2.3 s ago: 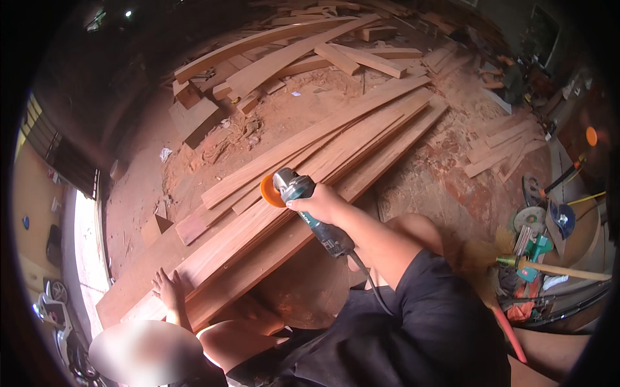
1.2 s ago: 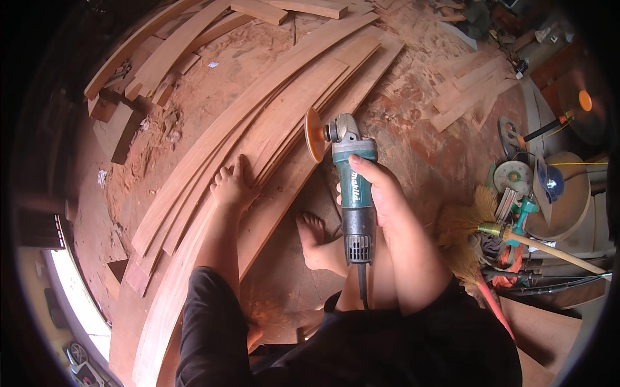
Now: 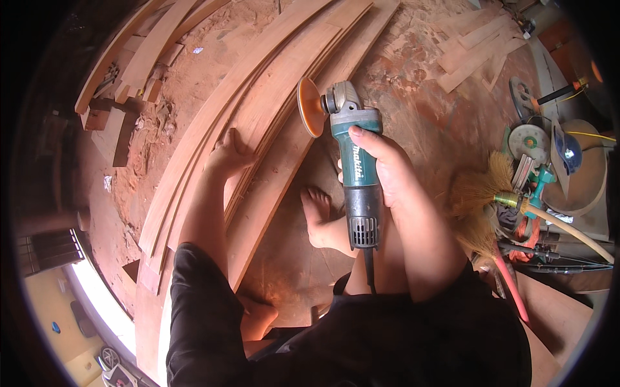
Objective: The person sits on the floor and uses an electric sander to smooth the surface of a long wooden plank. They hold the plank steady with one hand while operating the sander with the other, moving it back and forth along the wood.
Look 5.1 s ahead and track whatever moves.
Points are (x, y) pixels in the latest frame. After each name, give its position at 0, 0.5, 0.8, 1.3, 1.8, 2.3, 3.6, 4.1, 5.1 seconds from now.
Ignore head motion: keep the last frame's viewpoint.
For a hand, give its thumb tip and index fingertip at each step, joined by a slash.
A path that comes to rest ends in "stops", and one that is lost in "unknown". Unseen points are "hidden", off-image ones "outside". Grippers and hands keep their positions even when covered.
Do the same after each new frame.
teal electric sander with orange disc: (356, 160) (352, 155) (354, 163) (342, 184) (274, 210) (227, 258) (290, 176) (245, 252) (261, 233)
long curved wooden plank: (231, 160) (237, 158) (229, 168) (215, 222) (192, 273) stops
left hand: (253, 158)/(231, 128) (261, 165)/(235, 133) (260, 164)/(234, 135) (248, 195)/(216, 172) (199, 306)/(167, 296) (166, 328)/(158, 324) stops
right hand: (356, 126)/(344, 140) (349, 122)/(339, 138) (349, 127)/(342, 142) (332, 145)/(326, 155) (245, 201)/(263, 195) (208, 272)/(220, 247) (260, 186)/(277, 166) (228, 265)/(236, 238) (243, 248)/(251, 221)

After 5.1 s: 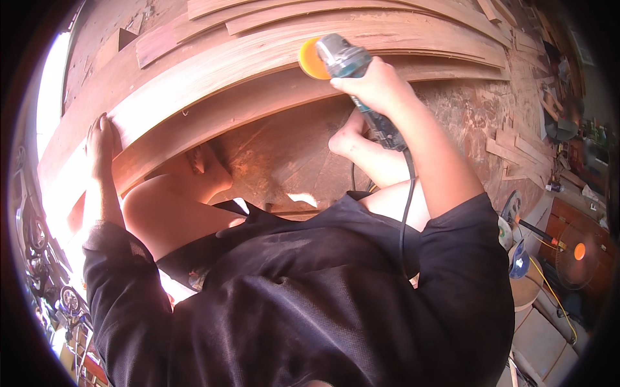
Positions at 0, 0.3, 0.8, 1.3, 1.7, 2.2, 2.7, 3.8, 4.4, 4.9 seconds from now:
teal electric sander with orange disc: (360, 89) (421, 83) (316, 76) (430, 69) (361, 63) (423, 62) (365, 59) (410, 60) (364, 65) (423, 66)
right hand: (338, 83)/(355, 74) (402, 63)/(411, 70) (298, 75)/(318, 58) (413, 45)/(421, 55) (343, 52)/(361, 50) (403, 39)/(412, 47) (344, 51)/(356, 46) (392, 44)/(402, 49) (345, 57)/(360, 51) (408, 46)/(414, 51)

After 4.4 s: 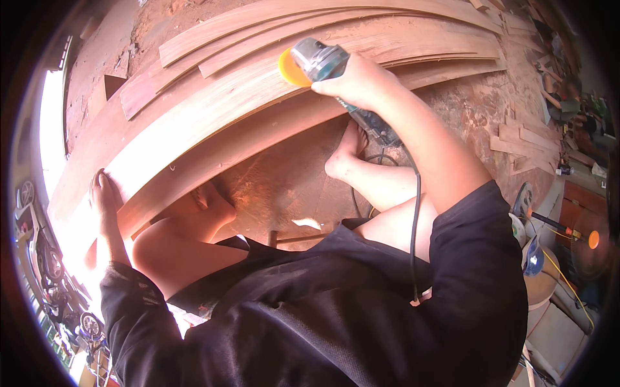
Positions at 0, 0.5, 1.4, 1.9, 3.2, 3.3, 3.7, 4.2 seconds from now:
teal electric sander with orange disc: (344, 90) (410, 79) (352, 86) (309, 114) (464, 156) (466, 155) (463, 149) (342, 89)
long curved wooden plank: (215, 104) (215, 104) (215, 104) (215, 104) (206, 96) (193, 107) (152, 137) (148, 152)
left hand: (100, 175)/(101, 169) (102, 172)/(102, 166) (106, 167)/(106, 161) (106, 165)/(105, 159) (194, 131)/(186, 101) (163, 152)/(156, 124) (104, 219)/(89, 193) (108, 170)/(100, 162)
right hand: (321, 87)/(339, 74) (389, 59)/(399, 62) (323, 76)/(340, 71) (274, 116)/(289, 91) (501, 134)/(465, 129) (501, 130)/(463, 127) (495, 121)/(457, 122) (315, 70)/(339, 77)

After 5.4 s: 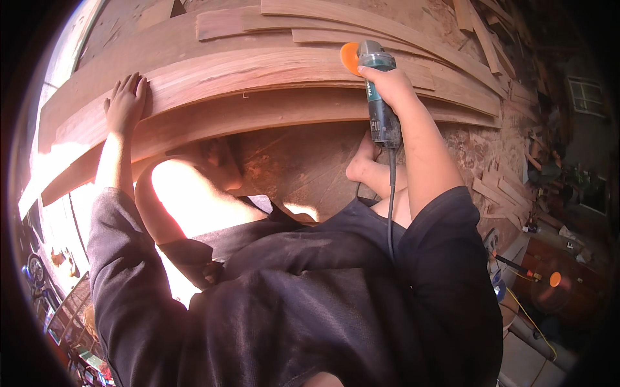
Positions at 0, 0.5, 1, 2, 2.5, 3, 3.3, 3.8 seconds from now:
teal electric sander with orange disc: (378, 92) (342, 87) (350, 84) (303, 84) (381, 109) (308, 109) (372, 114) (295, 107)
right hand: (358, 70)/(373, 79) (319, 76)/(336, 72) (329, 68)/(346, 72) (283, 74)/(308, 70) (362, 92)/(374, 92) (290, 101)/(315, 92) (351, 102)/(365, 98) (274, 104)/(304, 90)

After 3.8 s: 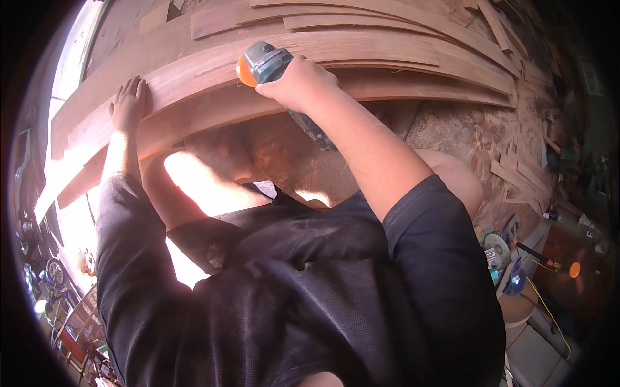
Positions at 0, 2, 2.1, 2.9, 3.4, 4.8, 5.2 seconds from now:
teal electric sander with orange disc: (289, 92) (320, 80) (342, 79) (361, 88) (409, 90) (395, 69) (425, 73)
left hand: (141, 84)/(134, 76) (136, 91)/(132, 84) (136, 92)/(132, 84) (123, 95)/(121, 87) (128, 93)/(126, 85) stops
right hand: (266, 90)/(297, 74) (299, 72)/(322, 67) (318, 70)/(339, 68) (343, 84)/(359, 77) (394, 69)/(406, 74) (381, 56)/(392, 58) (412, 52)/(419, 57)

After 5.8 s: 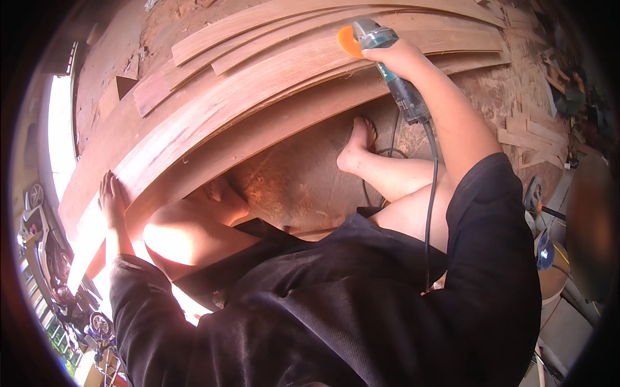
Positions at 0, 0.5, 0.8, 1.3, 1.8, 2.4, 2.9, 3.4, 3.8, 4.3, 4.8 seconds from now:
teal electric sander with orange disc: (389, 70) (316, 81) (380, 65) (349, 80) (417, 84) (372, 90) (323, 85) (361, 79) (308, 89) (333, 89) (440, 85)
long curved wooden plank: (167, 140) (167, 140) (167, 140) (167, 140) (167, 140) (167, 140) (167, 140) (167, 140) (167, 140) (167, 140) (146, 149)
left hand: (112, 178)/(108, 170) (113, 178)/(109, 169) (112, 180)/(109, 171) (111, 177)/(108, 169) (110, 179)/(107, 171) (108, 179)/(106, 171) (114, 175)/(110, 167) (115, 175)/(110, 166) (119, 171)/(112, 164) (126, 156)/(121, 152) (201, 134)/(180, 109)
right hand: (366, 54)/(380, 54) (292, 82)/(313, 68) (356, 53)/(372, 51) (326, 74)/(346, 69) (400, 67)/(412, 72) (352, 82)/(369, 74) (291, 77)/(312, 70) (331, 68)/(350, 64) (275, 83)/(299, 77) (310, 81)/(319, 72) (437, 39)/(414, 57)

